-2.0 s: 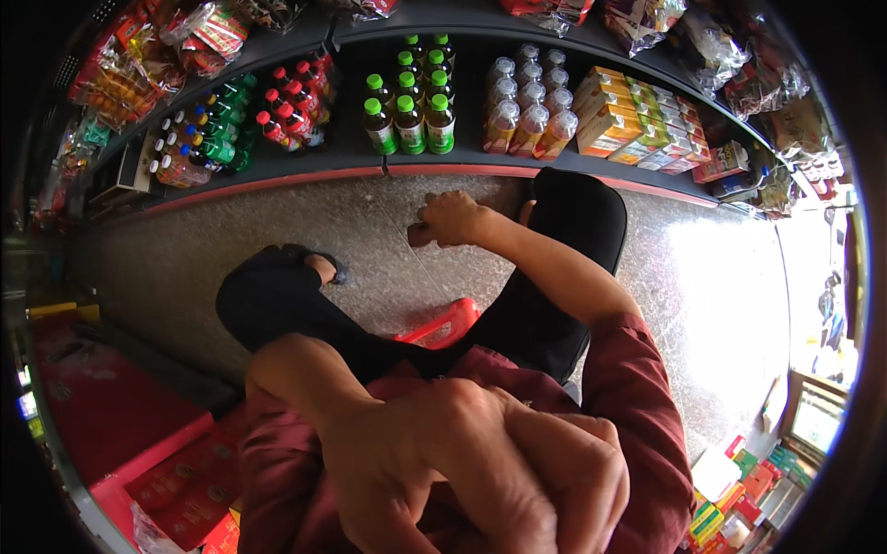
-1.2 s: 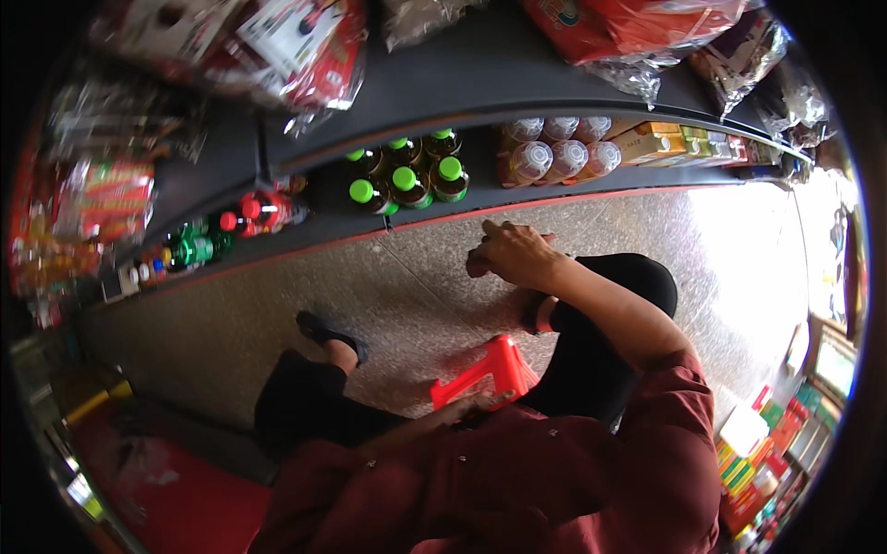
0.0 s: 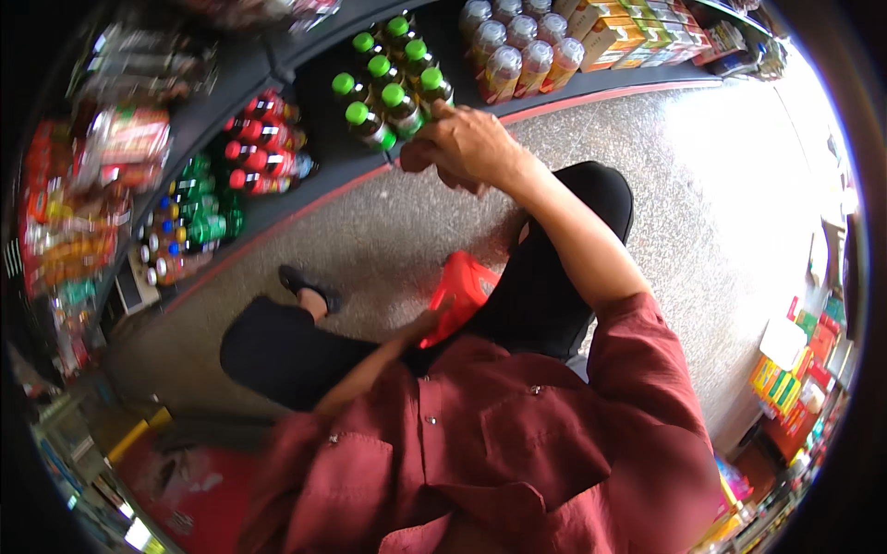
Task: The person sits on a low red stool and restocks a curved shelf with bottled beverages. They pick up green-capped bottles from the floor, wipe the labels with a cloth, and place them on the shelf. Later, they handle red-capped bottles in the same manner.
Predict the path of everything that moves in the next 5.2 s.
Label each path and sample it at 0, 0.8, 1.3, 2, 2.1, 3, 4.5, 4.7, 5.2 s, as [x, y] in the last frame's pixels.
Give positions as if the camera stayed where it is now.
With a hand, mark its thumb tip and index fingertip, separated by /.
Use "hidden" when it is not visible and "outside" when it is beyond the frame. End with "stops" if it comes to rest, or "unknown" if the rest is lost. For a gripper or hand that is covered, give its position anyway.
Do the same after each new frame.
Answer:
brown cloth: [420, 157] [408, 140] [366, 211] [331, 175] stops
red plastic stool: [460, 294] [414, 308] [403, 319] [388, 328] stops
red-capped tea bottle: [281, 163] [281, 163] [281, 163] [281, 163] [287, 167] [366, 258] stops
red-capped tea bottle: [261, 181] [261, 181] [261, 181] [261, 181] [261, 181] [261, 181] [329, 277] [338, 278] [339, 281]
left hand: [451, 303]/[458, 313] [422, 338]/[413, 352] [407, 328]/[401, 333] [280, 161]/[258, 141] [286, 152]/[267, 136] [371, 259]/[357, 255] [333, 269]/[319, 268] [346, 276]/[331, 273] [265, 167]/[237, 162]
right hand: [421, 154]/[420, 152] [422, 149]/[416, 137] [371, 212]/[373, 203] [333, 175]/[338, 164] [326, 166]/[341, 149] [329, 162]/[340, 152] [318, 172]/[331, 150] [325, 168]/[331, 155] [329, 166]/[340, 151]

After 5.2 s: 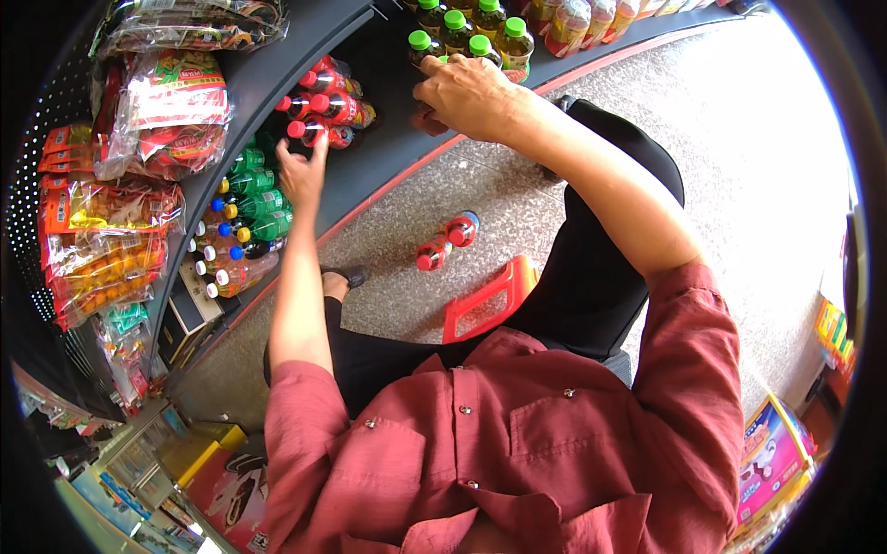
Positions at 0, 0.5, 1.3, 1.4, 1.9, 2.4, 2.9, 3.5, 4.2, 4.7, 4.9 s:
brown cloth: [430, 122] [435, 116] [437, 117] [436, 116] [439, 115] [451, 115] [445, 123] [441, 122] [440, 117] [437, 123] [437, 144]
red-capped tea bottle: [322, 134] [324, 171] [422, 223] stops
red-capped tea bottle: [342, 109] [342, 109] [342, 109] [342, 109] [342, 109] [349, 115] [369, 228] [399, 245] stops
red-capped tea bottle: [333, 84] [333, 84] [333, 84] [333, 84] [333, 84] [333, 84] [333, 84] [333, 84] [336, 85] [325, 144] [311, 178]
left hand: [334, 141]/[299, 143] [298, 170]/[291, 181] [422, 223]/[406, 220] [428, 226]/[413, 221] [424, 211]/[401, 205] [347, 107]/[325, 107] [365, 226]/[347, 226] [403, 250]/[388, 240] [324, 82]/[297, 77] [306, 139]/[292, 147] [295, 170]/[285, 179]
right hand: [431, 115]/[439, 99] [439, 106]/[443, 96] [441, 109]/[444, 97] [436, 112]/[441, 95] [437, 111]/[450, 95] [450, 111]/[459, 95] [440, 119]/[452, 102] [440, 120]/[448, 103] [437, 112]/[445, 94] [434, 121]/[443, 104] [441, 143]/[441, 129]

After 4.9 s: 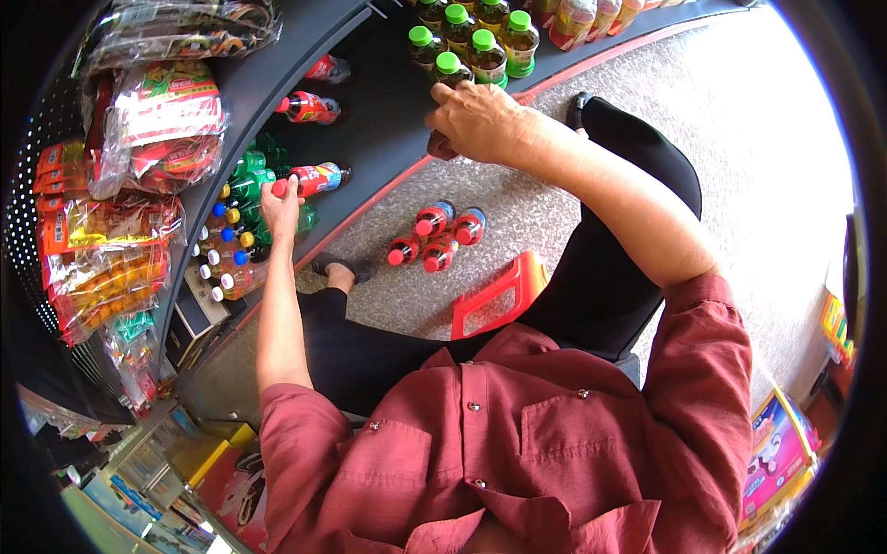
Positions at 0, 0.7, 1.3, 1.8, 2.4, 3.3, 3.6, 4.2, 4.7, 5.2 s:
brown cloth: [442, 144] [356, 70] [331, 129] [358, 140] [440, 115] [512, 188] [543, 115] [484, 158] [459, 157] [344, 207]
red-capped tea bottle: [328, 69] [328, 69] [328, 69] [328, 69] [328, 69] [328, 69] [328, 69] [361, 146] [366, 157] [407, 275]
left hand: [297, 172]/[287, 182] [320, 256]/[302, 235] [337, 258]/[324, 235] [348, 250]/[335, 229] [357, 249]/[344, 229] [306, 84]/[282, 73] [322, 56]/[306, 49] [354, 133]/[338, 132] [388, 162]/[363, 148] [393, 240]/[390, 201]
right hand: [446, 144]/[446, 128] [354, 70]/[343, 51] [333, 99]/[321, 90] [350, 128]/[341, 126] [397, 144]/[396, 137] [499, 171]/[497, 157] [496, 140]/[489, 129] [485, 154]/[479, 138] [467, 162]/[451, 147] [357, 231]/[326, 195]

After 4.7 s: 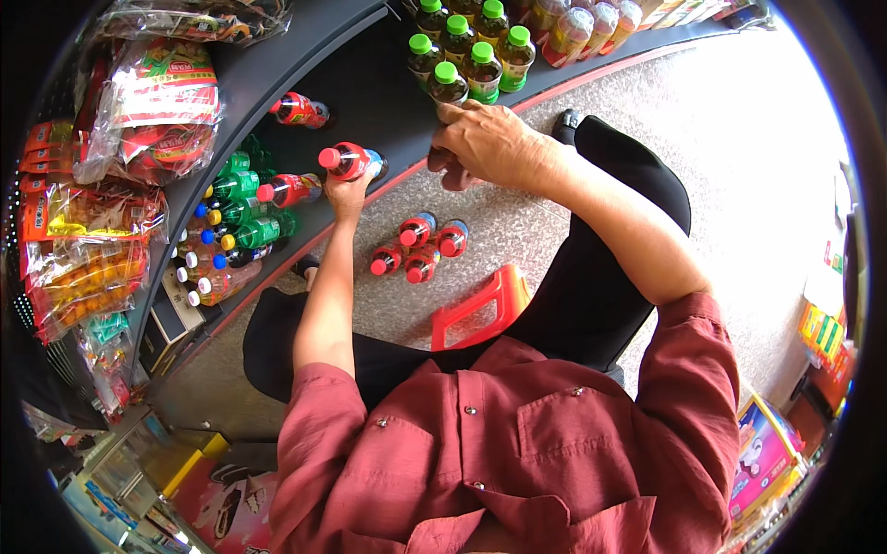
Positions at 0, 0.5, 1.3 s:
brown cloth: [452, 166] [337, 209] [441, 134]
red-capped tea bottle: [352, 163] [394, 281] [397, 229]
left hand: [374, 169]/[351, 154] [381, 247]/[378, 207] [409, 252]/[392, 193]
right hand: [459, 171]/[444, 156] [348, 235]/[319, 196] [389, 193]/[375, 184]

